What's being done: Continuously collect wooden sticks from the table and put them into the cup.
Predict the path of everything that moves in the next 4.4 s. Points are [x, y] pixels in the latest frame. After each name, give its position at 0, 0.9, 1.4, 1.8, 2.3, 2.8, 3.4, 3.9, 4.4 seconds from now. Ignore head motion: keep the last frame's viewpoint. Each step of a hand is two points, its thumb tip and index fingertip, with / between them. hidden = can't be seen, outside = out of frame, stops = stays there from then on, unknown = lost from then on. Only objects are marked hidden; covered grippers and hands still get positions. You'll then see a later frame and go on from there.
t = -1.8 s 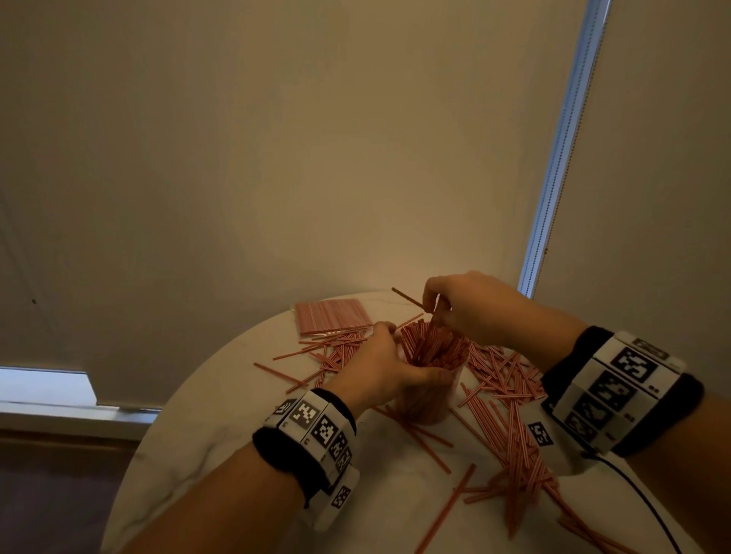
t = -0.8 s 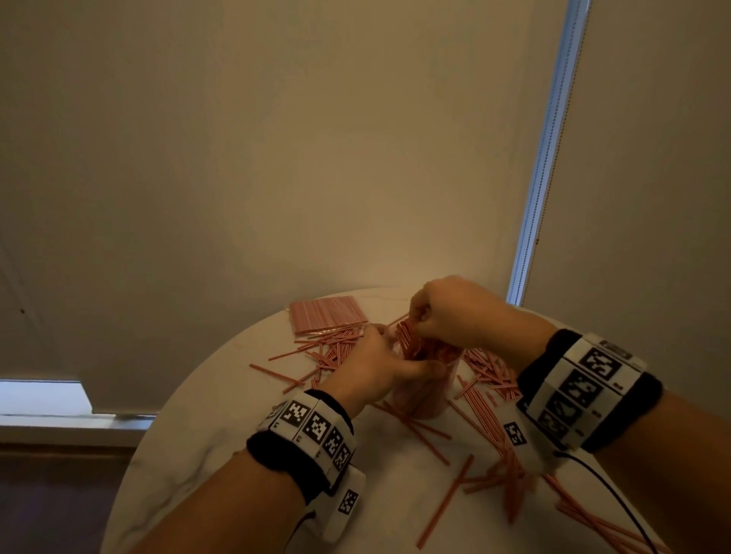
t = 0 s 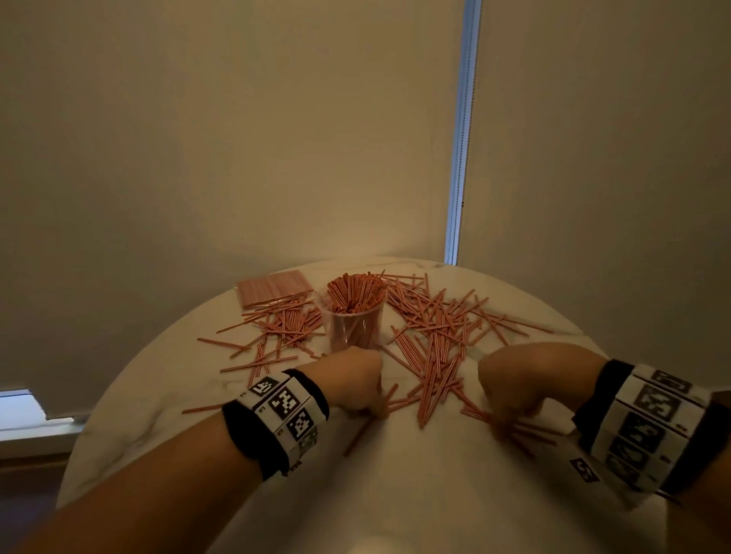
bunch of red sticks: [435, 379] [416, 373] [360, 385] [347, 388] [390, 338] [364, 318] [331, 297] [278, 278] [273, 256]
small bunch of red sticks: [372, 417] [383, 404] [344, 400] [314, 396] [281, 347] [286, 340] [295, 309] hidden hidden
left hand: [389, 412]/[370, 400] [408, 389]/[399, 374] [341, 413]/[342, 398] [320, 403]/[314, 403] [286, 354]/[290, 368] [315, 321]/[320, 327] [301, 278]/[324, 296] [262, 251]/[303, 266] [274, 217]/[283, 246]
right hand: [495, 438]/[513, 417] [418, 359]/[402, 351] [372, 381]/[357, 369] [375, 376]/[362, 372] [386, 333]/[384, 338] [351, 304]/[347, 309] [320, 282]/[318, 292] [269, 259]/[276, 253] [302, 318]/[304, 320]

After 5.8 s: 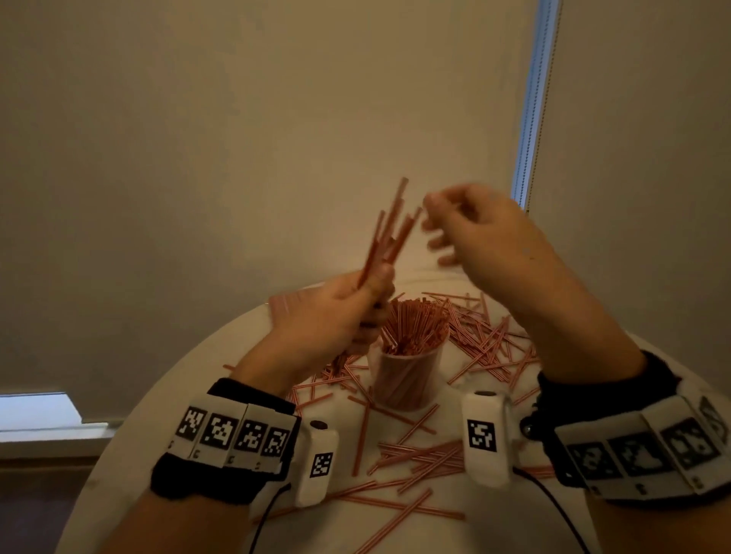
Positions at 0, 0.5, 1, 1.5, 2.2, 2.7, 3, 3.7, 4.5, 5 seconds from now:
bunch of red sticks: [375, 272] [377, 319] [370, 322] [366, 322] [375, 304] [388, 278] [394, 267] [393, 324] [386, 329] hidden
left hand: [389, 268]/[383, 303] [423, 311]/[423, 331] [396, 338]/[389, 296] [397, 336]/[396, 284] [368, 258]/[381, 284] [371, 252]/[380, 303] [373, 253]/[384, 300] [415, 364]/[381, 313] [416, 365]/[394, 324] [372, 386]/[357, 369]
right hand: [433, 190]/[427, 204] [375, 243]/[370, 263] [359, 291]/[393, 323] [358, 294]/[380, 322] [391, 250]/[413, 289] [395, 222]/[415, 249] [386, 223]/[394, 245] [366, 304]/[393, 324] [375, 312]/[361, 311] [414, 390]/[425, 393]

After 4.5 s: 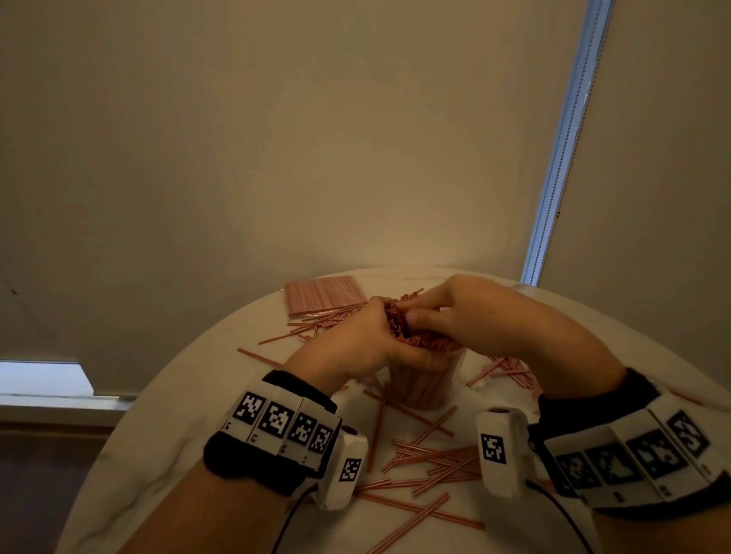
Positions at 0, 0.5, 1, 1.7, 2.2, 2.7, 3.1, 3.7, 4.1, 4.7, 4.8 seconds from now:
bunch of red sticks: [434, 461] [434, 461] [432, 478] [431, 488] [425, 485] [424, 459] [475, 408] [347, 365] [355, 385] [269, 384] [271, 386]
left hand: [445, 367]/[420, 322] [396, 385]/[378, 366] [379, 430]/[383, 416] [379, 514]/[391, 451] [374, 484]/[381, 467] [369, 446]/[378, 443] [352, 370]/[353, 397] [347, 326]/[373, 331] [387, 334]/[394, 377] [288, 420]/[290, 387] [272, 434]/[277, 383]
right hand: [404, 309]/[389, 307] [444, 393]/[454, 398] [486, 489]/[455, 445] [482, 479]/[477, 472] [481, 486]/[479, 474] [490, 476]/[481, 470] [482, 411]/[480, 426] [372, 406]/[372, 400] [405, 314]/[416, 275] [324, 457]/[369, 457] [314, 470]/[362, 458]

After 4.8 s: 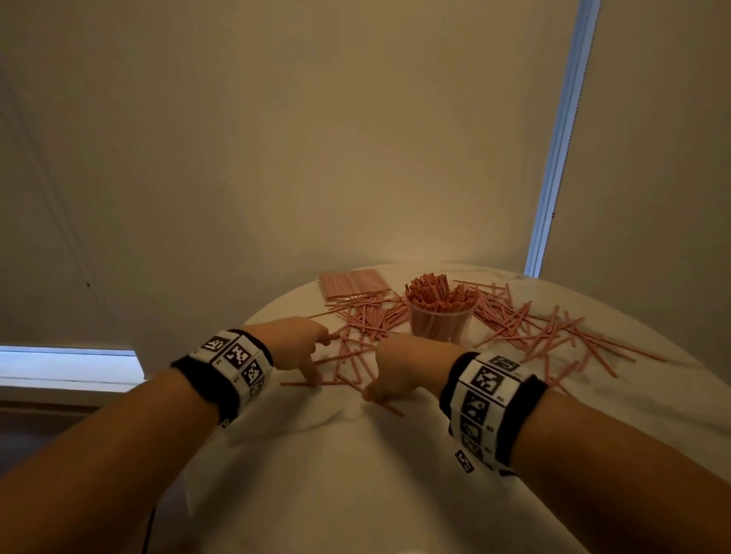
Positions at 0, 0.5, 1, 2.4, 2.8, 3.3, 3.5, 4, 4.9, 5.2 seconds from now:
bunch of red sticks: [327, 339] [334, 347] [341, 356] [336, 378] [337, 384] [350, 394] [349, 395] [340, 336] [410, 243] [390, 238]
small bunch of red sticks: [375, 399] [399, 400] [501, 398] [527, 432] [453, 493] [424, 513] [468, 491] [488, 447] hidden hidden
left hand: [326, 377]/[326, 344] [359, 353]/[339, 350] [356, 355]/[345, 360] [343, 415]/[345, 395] [338, 413]/[339, 410] [344, 413]/[335, 405] [348, 411]/[333, 401] [363, 330]/[355, 353] [420, 223]/[435, 239] [384, 194]/[396, 223]
right hand: [361, 396]/[396, 386] [408, 397]/[408, 388] [513, 403]/[507, 398] [513, 434]/[518, 426] [439, 496]/[431, 473] [414, 545]/[407, 500] [454, 485]/[449, 475] [471, 436]/[467, 427] [423, 244]/[421, 241] [417, 307]/[429, 310]

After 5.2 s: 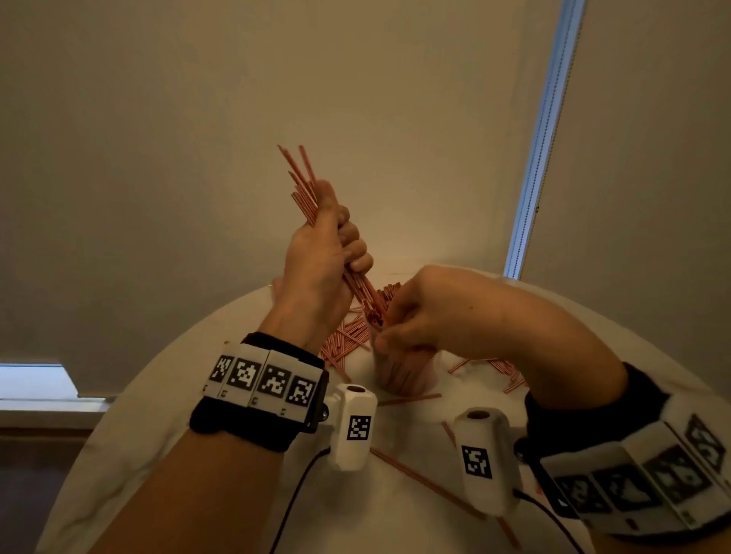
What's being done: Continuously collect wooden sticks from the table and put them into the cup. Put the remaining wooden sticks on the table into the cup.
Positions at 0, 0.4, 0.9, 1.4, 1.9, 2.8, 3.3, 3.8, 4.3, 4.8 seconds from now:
bunch of red sticks: [337, 242] [387, 243] [415, 276] [432, 257] [442, 232] [406, 311] [409, 317] [402, 319] [404, 313] hidden
left hand: [327, 182]/[344, 223] [416, 246]/[400, 274] [436, 297]/[427, 272] [419, 211]/[416, 234] [415, 221]/[422, 278] [418, 358]/[389, 307] [418, 356]/[382, 297] [404, 360]/[381, 300] [409, 363]/[390, 328] [431, 476]/[383, 415]
right hand: [372, 337]/[388, 339] [445, 195]/[438, 213] [400, 241]/[413, 262] [465, 207]/[471, 253] [439, 196]/[434, 220] [382, 298]/[388, 274] [393, 289]/[398, 299] [395, 354]/[375, 323] [402, 296]/[407, 302] [507, 385]/[539, 402]

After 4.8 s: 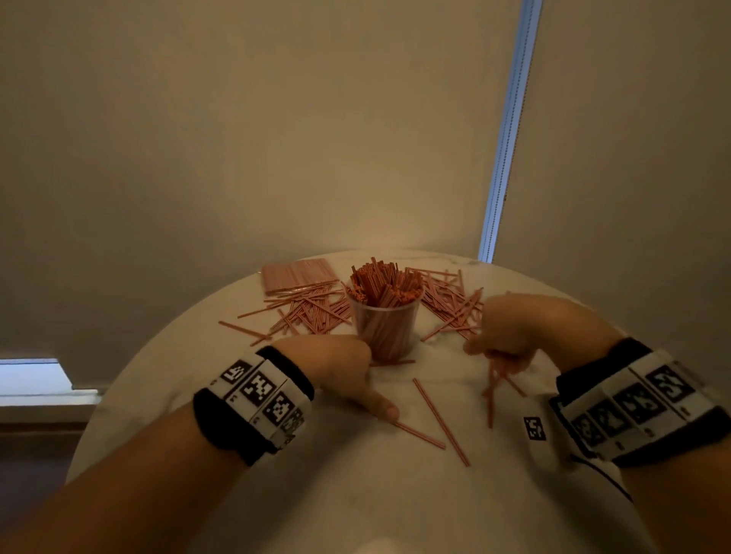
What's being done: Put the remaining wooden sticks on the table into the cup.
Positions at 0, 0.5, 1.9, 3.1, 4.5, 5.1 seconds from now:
bunch of red sticks: [496, 377] [509, 399] [503, 401] [350, 231] [382, 213] [379, 285]
small bunch of red sticks: [402, 426] [395, 414] [417, 425] hidden hidden hidden
left hand: [398, 418]/[361, 377] [394, 421]/[385, 398] [391, 423]/[390, 412] [349, 209]/[371, 229] [366, 184]/[409, 192] [391, 317]/[362, 252]
right hand: [465, 344]/[491, 357] [487, 386]/[507, 377] [489, 386]/[486, 379] [353, 234]/[347, 235] [378, 194]/[380, 169] [381, 273]/[376, 269]

